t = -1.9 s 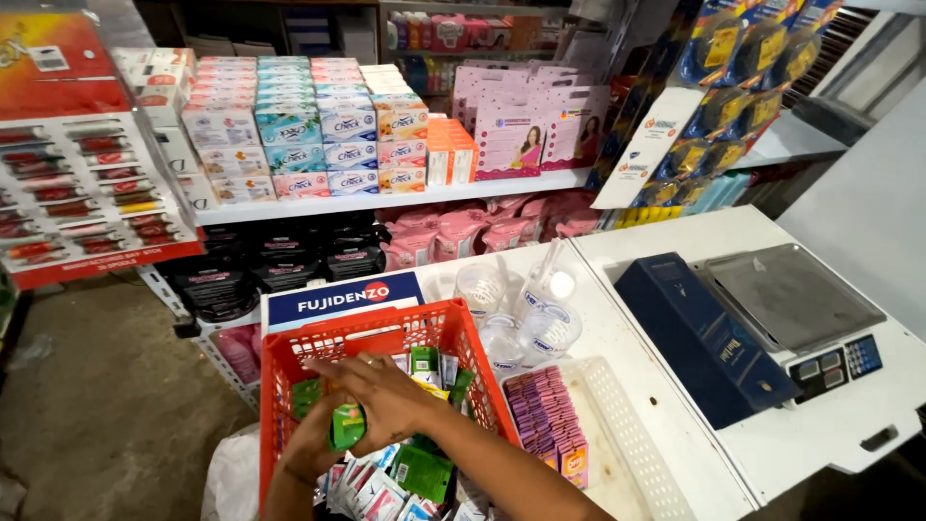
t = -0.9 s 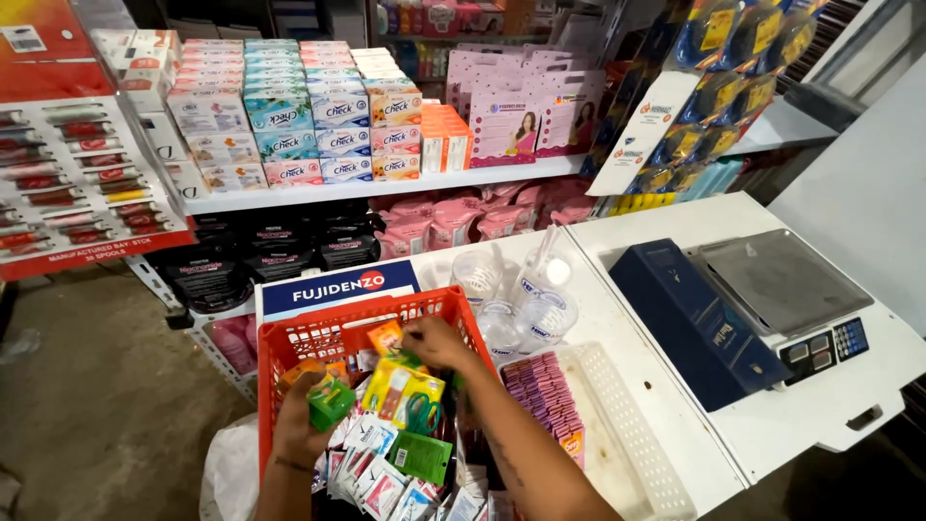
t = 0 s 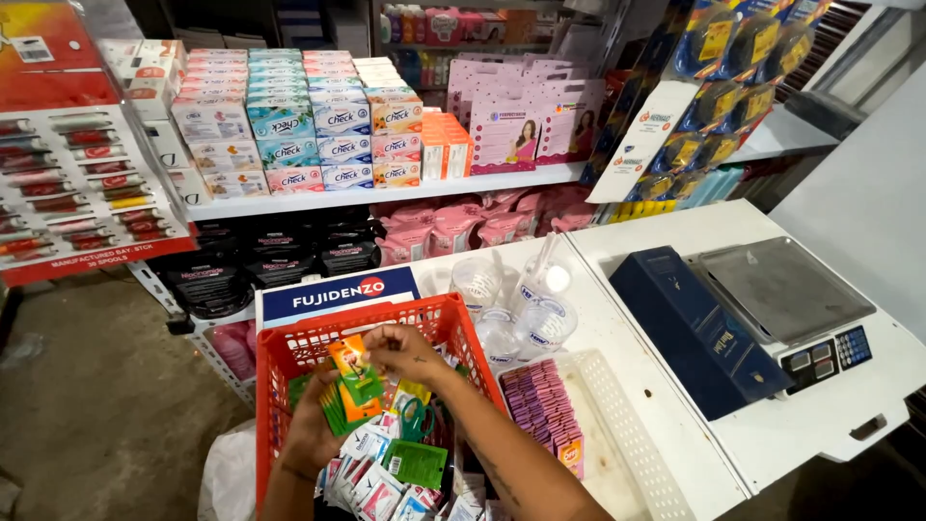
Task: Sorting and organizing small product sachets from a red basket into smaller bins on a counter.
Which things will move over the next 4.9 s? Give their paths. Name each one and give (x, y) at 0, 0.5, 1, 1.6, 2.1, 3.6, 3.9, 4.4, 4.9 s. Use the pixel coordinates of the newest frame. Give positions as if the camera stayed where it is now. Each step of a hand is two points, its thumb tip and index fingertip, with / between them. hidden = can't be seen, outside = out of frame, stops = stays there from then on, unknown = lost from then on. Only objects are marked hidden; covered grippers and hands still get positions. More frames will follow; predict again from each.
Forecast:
stack of green and orange sachets: (347, 405) (333, 393) (330, 386) (312, 388) (318, 392) (322, 386) (348, 396) (334, 391) (341, 387)
green and orange sachet: (354, 368) (365, 394) (352, 363) hidden hidden hidden hidden hidden hidden
green and orange sachet: hidden hidden hidden hidden hidden (367, 349) (344, 373) hidden hidden
left hand: (334, 371)/(364, 365) (343, 380)/(356, 368) (321, 367)/(336, 356) (296, 374)/(311, 360) (306, 372)/(319, 365) (315, 373)/(322, 361) (329, 363)/(346, 357) (340, 373)/(340, 368) (341, 356)/(348, 358)
right hand: (366, 359)/(362, 347) (365, 385)/(349, 355) (367, 349)/(368, 346) (369, 382)/(373, 374) (391, 402)/(404, 377) (383, 340)/(378, 326) (345, 359)/(340, 349) (456, 395)/(448, 386) (419, 346)/(408, 334)

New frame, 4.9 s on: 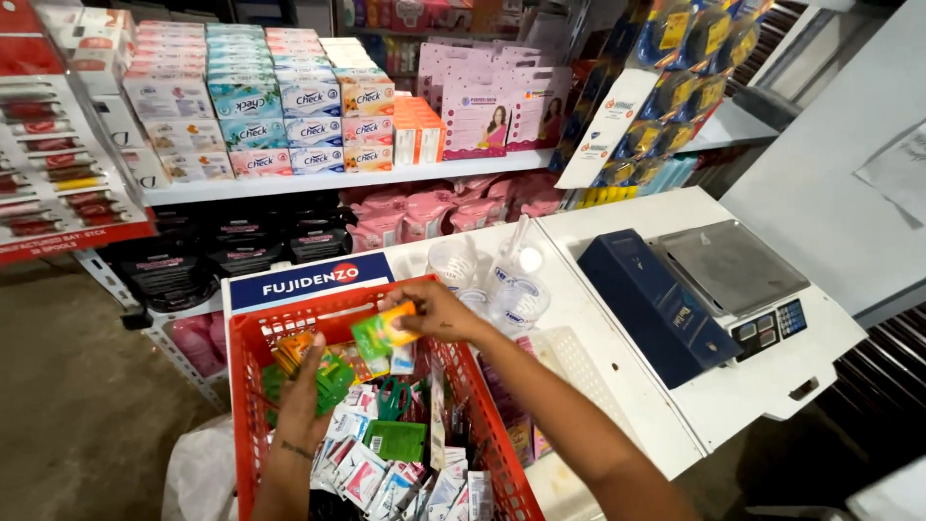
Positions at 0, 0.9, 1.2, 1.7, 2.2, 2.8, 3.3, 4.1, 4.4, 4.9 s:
stack of green and orange sachets: (321, 373) (338, 371) (352, 383) (327, 361) (351, 361) (348, 363) (339, 360) (351, 372) (362, 380) (345, 363)
green and orange sachet: (385, 331) (345, 344) (357, 363) hidden hidden hidden hidden hidden hidden hidden
green and orange sachet pair: hidden hidden hidden hidden (452, 393) (452, 393) (448, 397) (376, 324) (381, 316) (374, 335)
left hand: (321, 342)/(328, 345) (348, 346)/(344, 332) (317, 342)/(360, 344) (333, 350)/(336, 341) (354, 354)/(354, 344) (355, 363)/(356, 343) (341, 359)/(354, 348) (334, 341)/(357, 327) (353, 360)/(373, 338) (355, 358)/(349, 340)
right hand: (401, 330)/(389, 318) (358, 345)/(361, 320) (377, 332)/(366, 336) (405, 392)/(407, 385) (414, 366)/(400, 362) (437, 370)/(435, 362) (451, 395)/(434, 383) (391, 307)/(384, 300) (393, 291)/(390, 286) (407, 314)/(411, 305)

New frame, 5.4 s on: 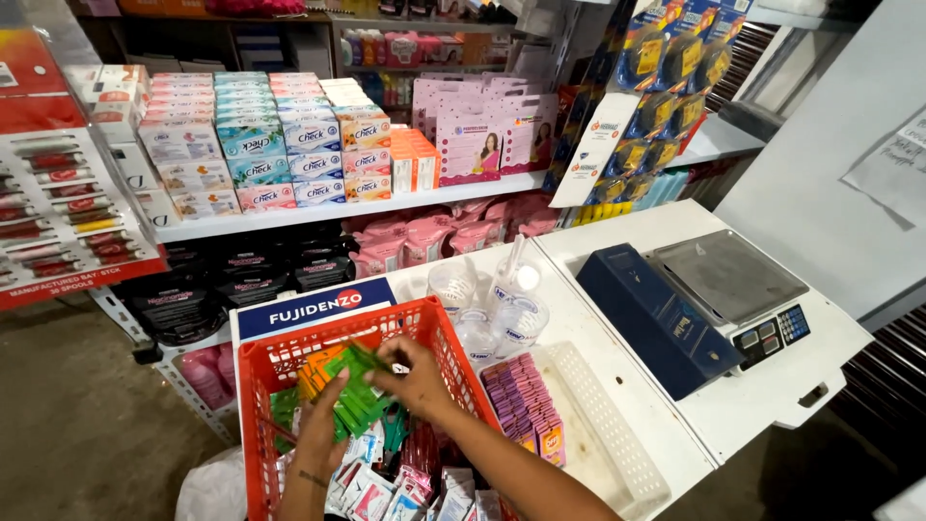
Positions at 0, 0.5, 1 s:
green and orange sachet pair: (368, 370) (366, 383) (404, 356)
right hand: (367, 378)/(379, 361) (372, 367)/(384, 361) (392, 359)/(405, 344)

